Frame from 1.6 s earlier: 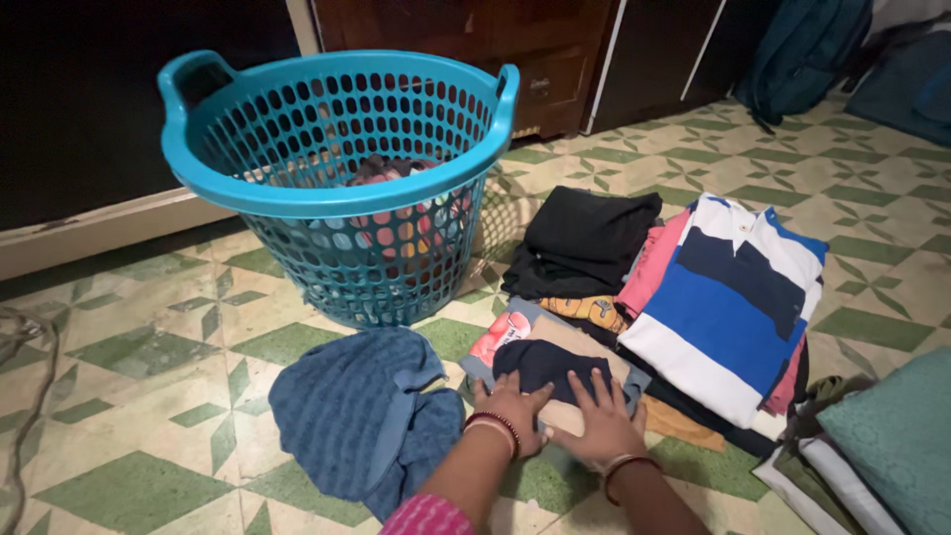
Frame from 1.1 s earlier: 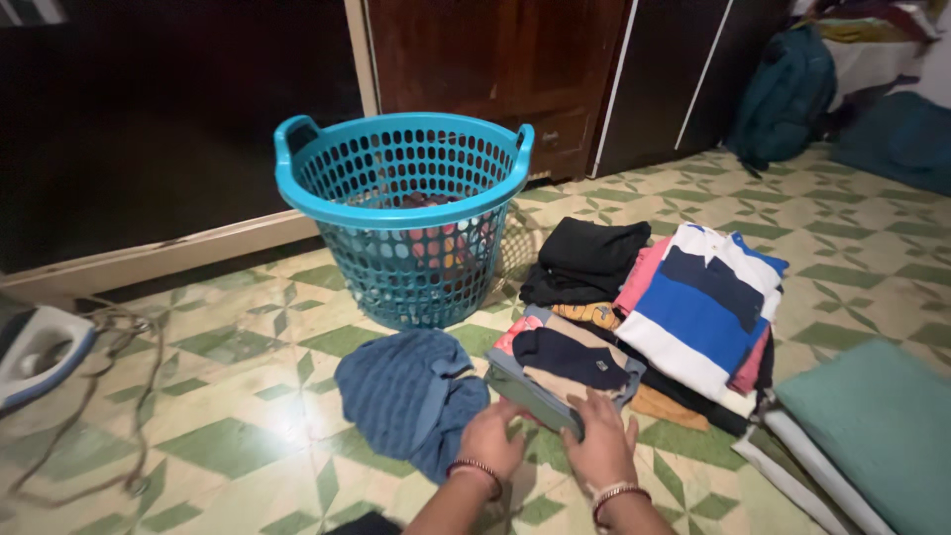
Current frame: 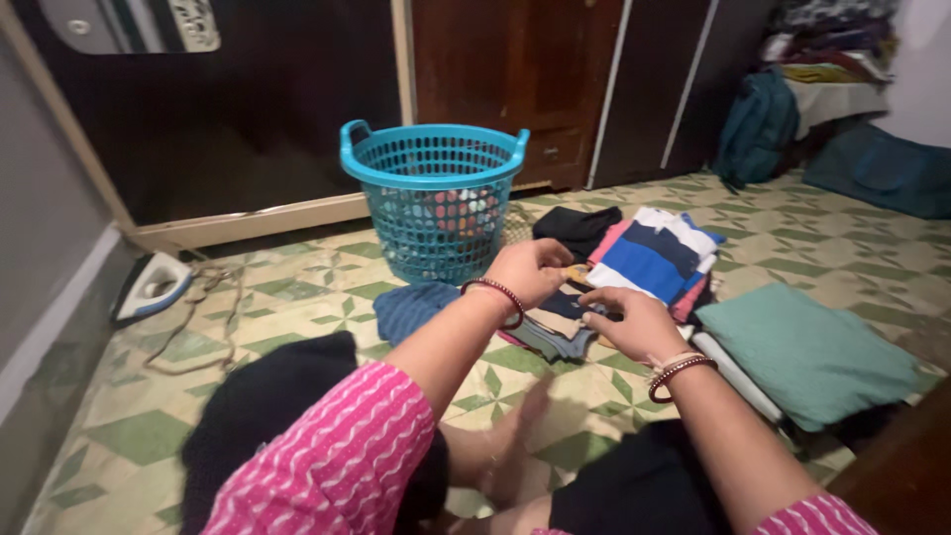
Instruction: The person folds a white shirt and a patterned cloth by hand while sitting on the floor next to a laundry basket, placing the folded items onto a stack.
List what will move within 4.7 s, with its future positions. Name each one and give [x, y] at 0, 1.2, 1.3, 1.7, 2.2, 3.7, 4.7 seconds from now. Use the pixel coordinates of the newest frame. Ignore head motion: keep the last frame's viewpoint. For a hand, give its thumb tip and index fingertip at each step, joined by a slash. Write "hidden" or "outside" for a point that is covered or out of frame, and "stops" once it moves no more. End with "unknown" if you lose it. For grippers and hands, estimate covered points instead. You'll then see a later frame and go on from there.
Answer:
white sleeveless shirt: hidden [321, 468] [333, 466] [380, 408] [446, 359] [453, 355] [444, 339]
left hand: [560, 272]/[564, 258] [280, 472]/[279, 462] [303, 495]/[291, 477] [348, 402]/[333, 395] [403, 342]/[413, 347] [433, 335]/[431, 340] [379, 364]/[380, 365]
right hand: [585, 321]/[585, 301] [365, 423]/[355, 395] [366, 435]/[361, 408] [427, 347]/[432, 355] [527, 288]/[526, 298] [467, 344]/[471, 335] [520, 292]/[519, 281]

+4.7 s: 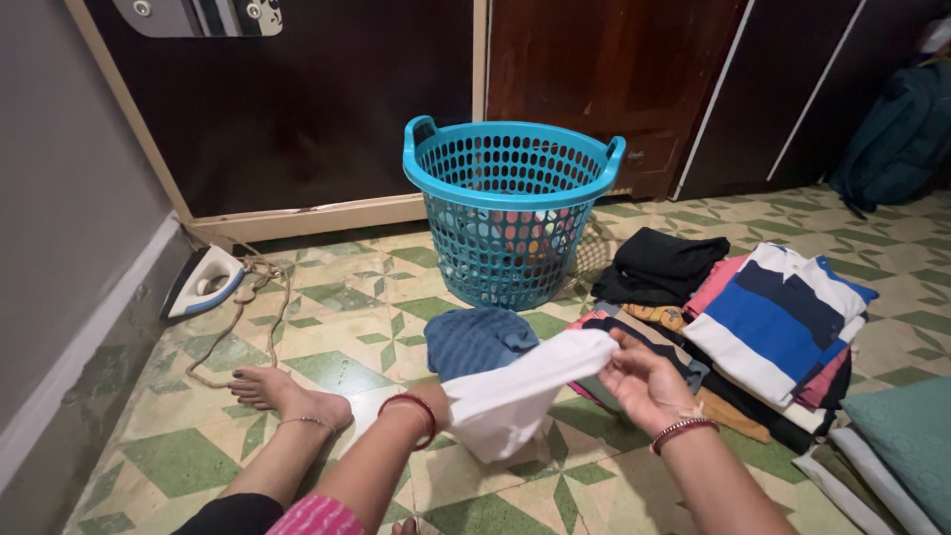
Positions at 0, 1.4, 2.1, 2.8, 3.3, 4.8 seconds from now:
white sleeveless shirt: [517, 391] [522, 412] [548, 374] [521, 436] [514, 456] [517, 439]
left hand: [439, 409]/[438, 407] [460, 367]/[445, 389] [483, 392]/[480, 398] [424, 445]/[426, 424] [439, 425]/[438, 413] [442, 430]/[433, 432]
right hand: [618, 351]/[614, 335] [597, 383]/[581, 370] [609, 360]/[573, 346] [604, 482]/[606, 449] [586, 454]/[578, 439] [600, 457]/[614, 457]

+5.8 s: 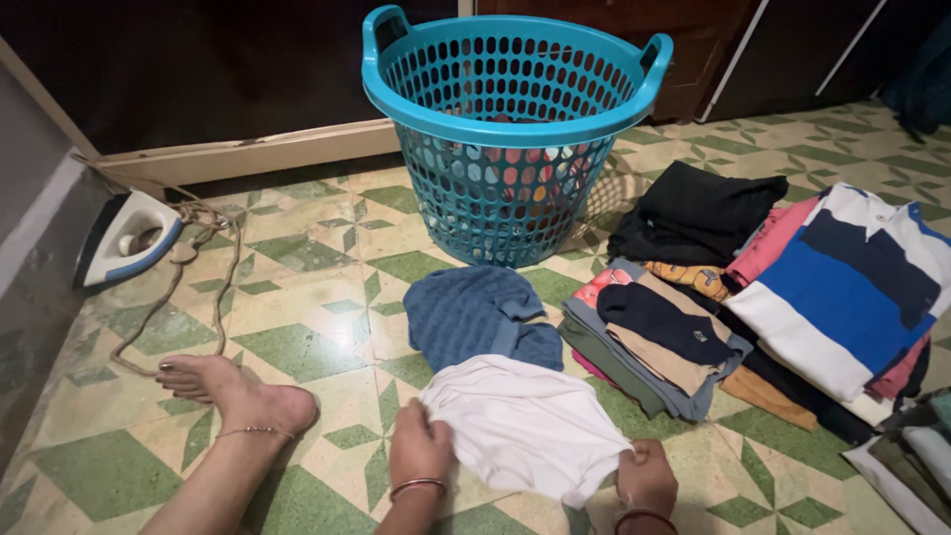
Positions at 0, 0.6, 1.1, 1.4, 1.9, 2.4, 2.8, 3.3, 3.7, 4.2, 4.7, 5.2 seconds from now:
white sleeveless shirt: [520, 427] [527, 408] [535, 339] [521, 383] [514, 345] [503, 383] [514, 372] [539, 377] [586, 404] [650, 460] [684, 339] [673, 323]
left hand: [440, 424]/[430, 422] [417, 422]/[422, 384] [392, 314]/[420, 285] [372, 287]/[396, 283] [373, 319]/[386, 289] [363, 332]/[351, 326] [419, 295]/[395, 292] [516, 347]/[521, 314] [535, 336]/[556, 321] [607, 412]/[615, 404] [632, 350]/[599, 341] [606, 394]/[584, 362]
right hand: [624, 453]/[633, 451] [638, 425]/[643, 399] [689, 315]/[672, 290] [694, 308]/[660, 293] [663, 322]/[650, 299] [679, 359]/[678, 352] [638, 311]/[633, 312] [577, 384]/[557, 357] [620, 427]/[618, 377] [678, 465]/[662, 420] [773, 352]/[794, 320] [674, 375]/[670, 335]

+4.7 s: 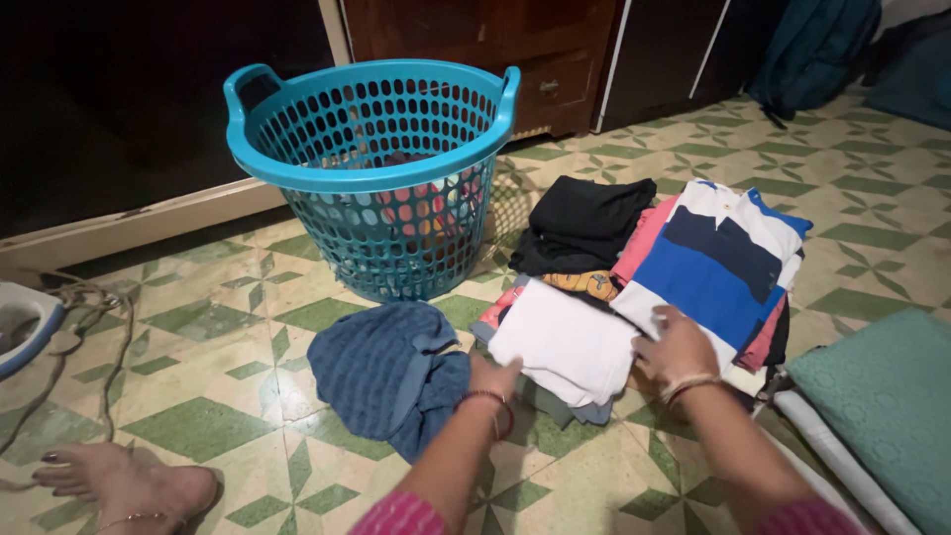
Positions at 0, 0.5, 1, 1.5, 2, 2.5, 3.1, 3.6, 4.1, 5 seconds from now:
white sleeveless shirt: [565, 340] [544, 330] [545, 368] stops
pink and brown patterned cloth: [419, 201] [419, 201] [419, 201] [419, 201] [419, 201] [419, 201] [419, 201] [419, 201] [419, 201] [424, 228]
left hand: [522, 359]/[498, 354] [502, 404]/[485, 377] [453, 375]/[433, 353] [402, 333]/[387, 293] [371, 176]/[348, 135] [375, 247]/[355, 235] [386, 246]/[375, 227] [389, 248]/[375, 228] [384, 245]/[371, 228] [396, 237]/[377, 240]
right hand: [633, 341]/[649, 308] [551, 378]/[545, 341] [478, 437]/[475, 410] [435, 359]/[431, 315] [379, 166]/[399, 124] [386, 251]/[405, 219] [416, 259]/[432, 221] [408, 267]/[435, 242] [408, 267]/[431, 240] [372, 245]/[408, 208]

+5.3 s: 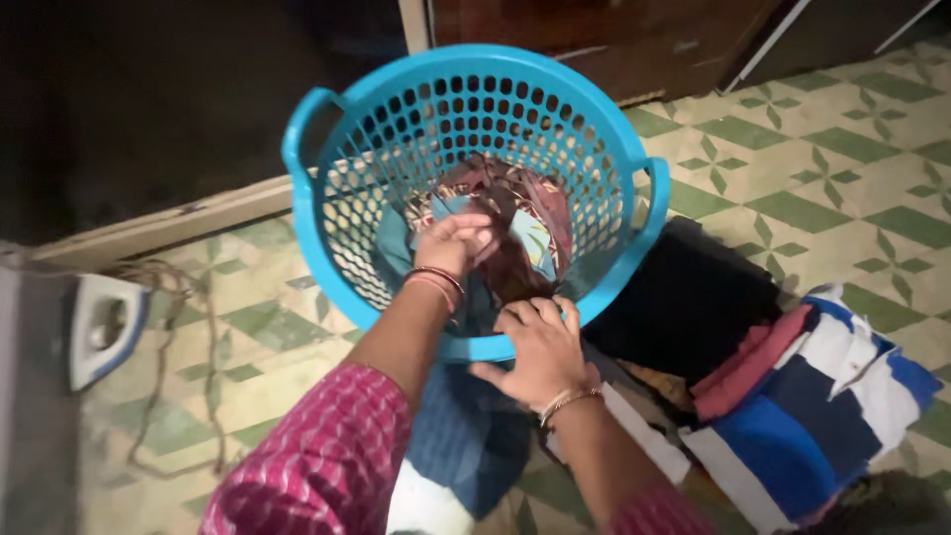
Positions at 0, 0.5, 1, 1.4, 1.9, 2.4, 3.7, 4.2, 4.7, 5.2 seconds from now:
pink and brown patterned cloth: [505, 230] [557, 245] hidden hidden hidden hidden hidden hidden hidden hidden
left hand: [484, 231]/[483, 221] [578, 152]/[610, 133] unknown
right hand: [477, 370]/[500, 329] [593, 309]/[597, 257] unknown

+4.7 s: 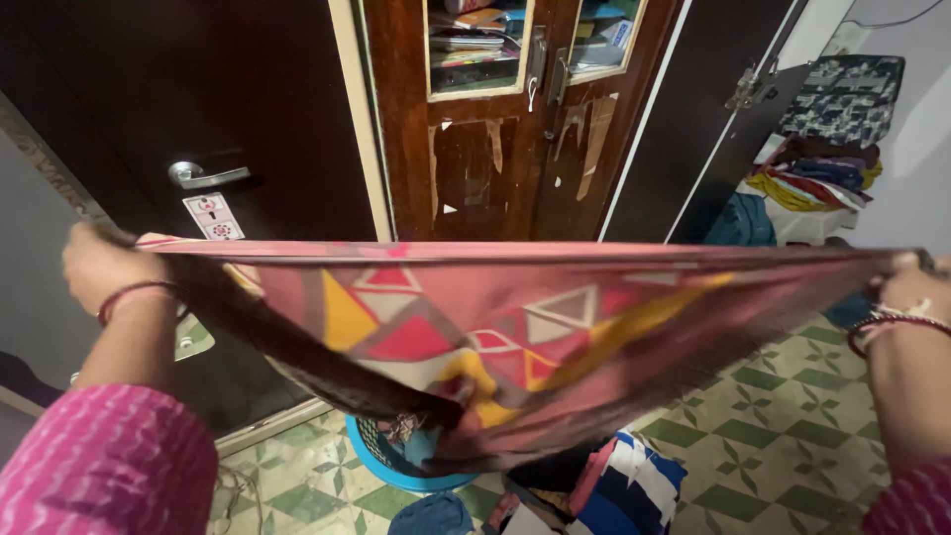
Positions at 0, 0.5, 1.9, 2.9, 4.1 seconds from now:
pink and brown patterned cloth: [505, 342] [487, 384] [480, 345] [519, 386] [482, 376]
left hand: [139, 238]/[119, 236] [415, 178]/[411, 195] [492, 234]/[496, 222] [318, 180]/[300, 185] [514, 247]/[507, 229]
right hand: [871, 247]/[884, 239] [640, 223]/[638, 215] [548, 241]/[552, 233] [727, 235]/[736, 228] [543, 249]/[539, 240]

